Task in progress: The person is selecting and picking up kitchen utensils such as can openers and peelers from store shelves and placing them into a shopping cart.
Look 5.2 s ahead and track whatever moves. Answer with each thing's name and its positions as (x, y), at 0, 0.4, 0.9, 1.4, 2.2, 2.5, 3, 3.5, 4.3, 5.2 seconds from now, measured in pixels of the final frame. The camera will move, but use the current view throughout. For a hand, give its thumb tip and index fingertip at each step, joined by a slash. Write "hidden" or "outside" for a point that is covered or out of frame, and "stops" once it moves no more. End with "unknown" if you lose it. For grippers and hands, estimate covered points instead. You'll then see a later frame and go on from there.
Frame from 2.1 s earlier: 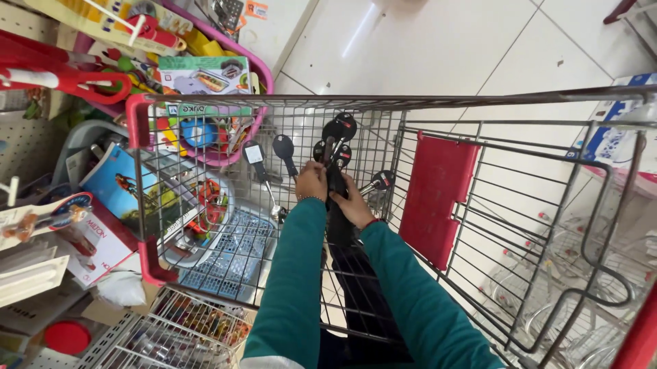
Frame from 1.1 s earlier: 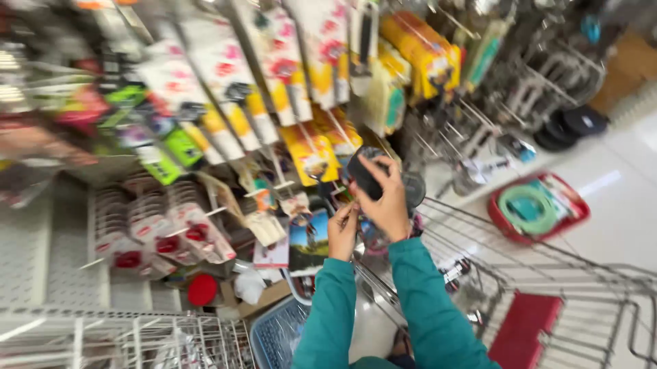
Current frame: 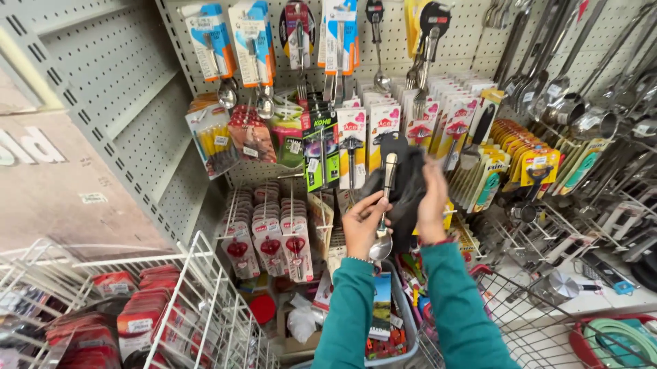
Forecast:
dark checked cloth: (404, 195) (394, 189) (392, 189) (384, 220) (392, 203) (375, 210) (401, 190) (424, 122) (417, 131) (427, 142)
steel spoon pack with black tag: (387, 195) (400, 178) (388, 145) (398, 138) (334, 161) (332, 154) (367, 125) (403, 42) (389, 50) (389, 43)
left hand: (385, 202)/(385, 193) (387, 200)/(387, 195) (372, 203)/(373, 200) (362, 200)/(362, 194) (341, 167)/(347, 155) (338, 168)/(343, 153) (368, 142)/(373, 131) (401, 57)/(409, 53) (387, 62)/(396, 60) (402, 84)/(390, 65)
right hand: (430, 166)/(421, 155) (405, 162)/(406, 153) (385, 159)/(401, 140) (373, 188)/(373, 183) (370, 197)/(385, 176) (368, 218)/(369, 197) (391, 194)/(392, 175) (413, 97)/(418, 76) (402, 93)/(405, 79) (425, 109)/(447, 99)

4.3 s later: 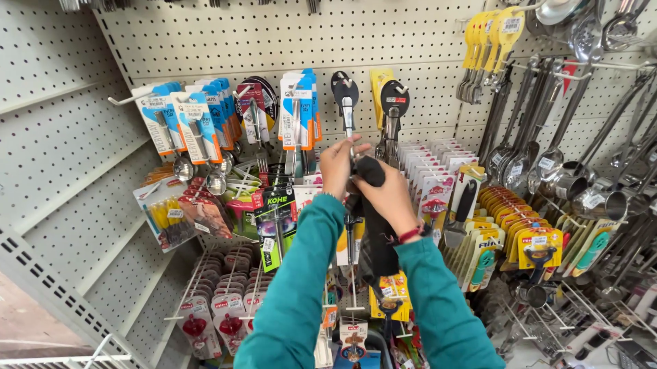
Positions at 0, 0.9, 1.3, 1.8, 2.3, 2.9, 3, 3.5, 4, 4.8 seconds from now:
dark checked cloth: (376, 220) (389, 233) outside outside outside outside outside outside (501, 324) (327, 320)
steel spoon pack with black tag: (349, 128) (355, 115) stops
steel spoon pack with black tag: hidden hidden hidden hidden outside outside outside outside (464, 320) (333, 279)
left hand: (348, 139)/(360, 136) (357, 168)/(343, 147) (470, 323)/(475, 307) outside outside outside outside outside (454, 345)/(461, 336) (324, 297)/(337, 297)
right hand: (356, 178)/(362, 162) (386, 195)/(412, 184) outside outside outside outside outside outside (506, 292)/(518, 276) (323, 334)/(329, 311)

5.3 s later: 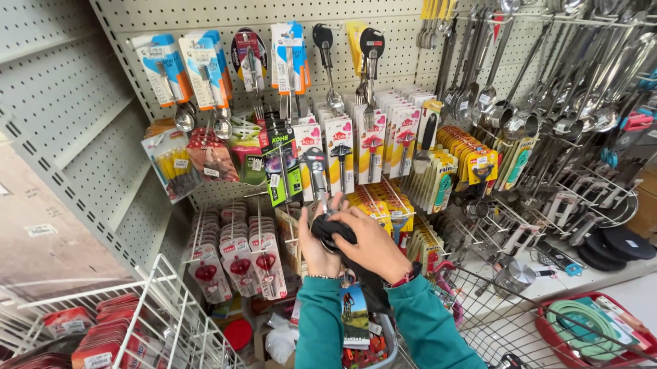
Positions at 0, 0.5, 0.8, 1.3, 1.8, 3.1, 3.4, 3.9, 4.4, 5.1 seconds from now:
dark checked cloth: (337, 236) (361, 266) (364, 236) (381, 244) (369, 166) (359, 127) (354, 126) (373, 148) (461, 265) outside
steel spoon pack with black tag: (323, 200) (316, 198) (301, 203) (342, 207) (348, 101) (334, 70) (327, 69) (333, 68) stops
left hand: (303, 211)/(329, 193) (315, 212)/(326, 201) (309, 207)/(314, 204) (328, 185)/(340, 177) (344, 115)/(350, 111) (334, 75)/(340, 81) (329, 75)/(324, 82) (355, 104)/(356, 90) (451, 219)/(455, 210) (459, 359)/(462, 354)
right hand: (335, 240)/(331, 222) (347, 245)/(343, 230) (350, 226)/(348, 206) (373, 202)/(369, 182) (365, 107)/(354, 105) (354, 70)/(344, 68) (346, 77)/(342, 74) (381, 109)/(376, 111) (472, 244)/(468, 236) outside

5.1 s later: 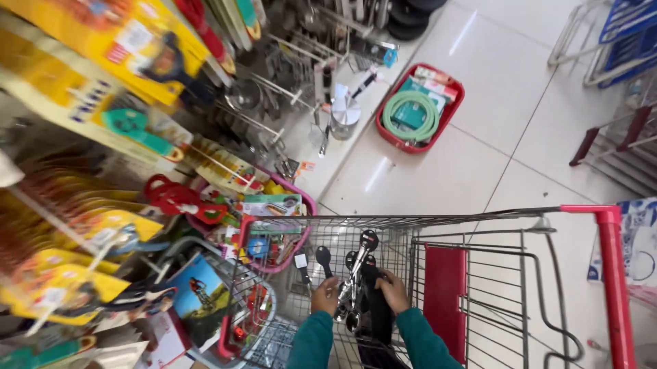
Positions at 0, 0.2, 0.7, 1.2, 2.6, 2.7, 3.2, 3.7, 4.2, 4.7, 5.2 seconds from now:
dark checked cloth: (377, 303) (370, 292) (370, 291) (353, 303) hidden hidden hidden hidden hidden hidden hidden
steel spoon pack with black tag: (358, 262) (361, 255) (363, 247) (346, 245) hidden hidden hidden hidden hidden hidden hidden
left hand: (335, 285)/(336, 275) (350, 279)/(348, 266) (357, 271)/(355, 267) (339, 273)/(339, 264) unknown
right hand: (377, 280)/(377, 267) (374, 277)/(376, 263) (374, 275)/(375, 264) (354, 283)/(353, 268) unknown

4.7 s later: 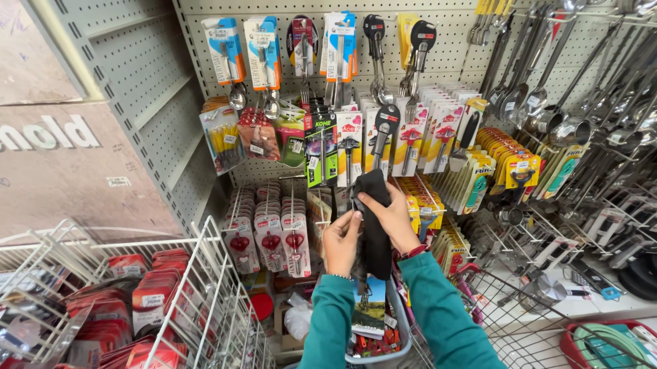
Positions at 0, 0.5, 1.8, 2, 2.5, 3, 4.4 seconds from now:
dark checked cloth: (374, 225) (401, 185) (401, 112) (399, 118) (433, 177) (515, 312) outside
steel spoon pack with black tag: (377, 159) (393, 119) (376, 55) (374, 57) (380, 64) stops
left hand: (358, 217)/(358, 211) (373, 142)/(366, 141) (378, 62)/(377, 66) (373, 66)/(369, 71) (410, 134)/(419, 124) (476, 283)/(485, 280) outside
right hand: (361, 197)/(363, 187) (391, 158)/(390, 152) (393, 87)/(402, 76) (392, 93)/(398, 83) (446, 155)/(457, 146) (520, 302)/(529, 302) outside

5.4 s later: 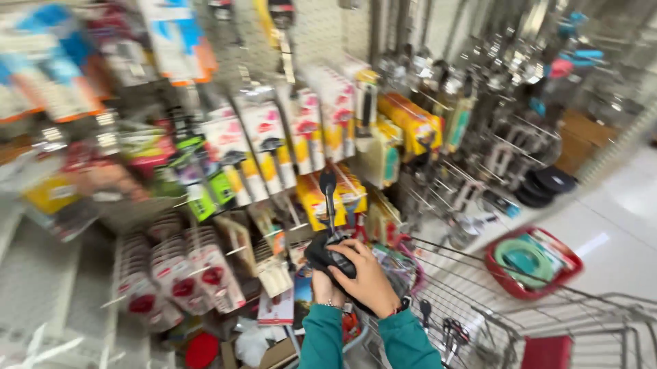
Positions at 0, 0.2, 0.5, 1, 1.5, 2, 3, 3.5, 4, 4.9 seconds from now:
dark checked cloth: (331, 256) (284, 279) (254, 261) (283, 317) (276, 230) (303, 157) (280, 125) (280, 114) (277, 112) (339, 180)
steel spoon pack with black tag: (332, 217) (278, 223) (262, 209) (233, 223) (264, 205) (262, 191) (242, 41) (239, 35) (237, 41) (246, 39)
left hand: (318, 248)/(334, 236) (268, 256)/(291, 233) (249, 250)/(260, 230) (230, 253)/(253, 222) (278, 232)/(282, 215) (260, 224)/(274, 218) (249, 82)/(242, 76) (251, 80)/(245, 78) (245, 71)/(239, 70) (300, 136)/(301, 117)
right hand: (331, 270)/(330, 249) (291, 289)/(281, 266) (255, 268)/(249, 248) (264, 299)/(257, 275) (257, 197)/(246, 173) (324, 129)/(308, 120) (254, 68)/(254, 52) (257, 64)/(251, 37) (257, 64)/(256, 45) (355, 140)/(347, 139)

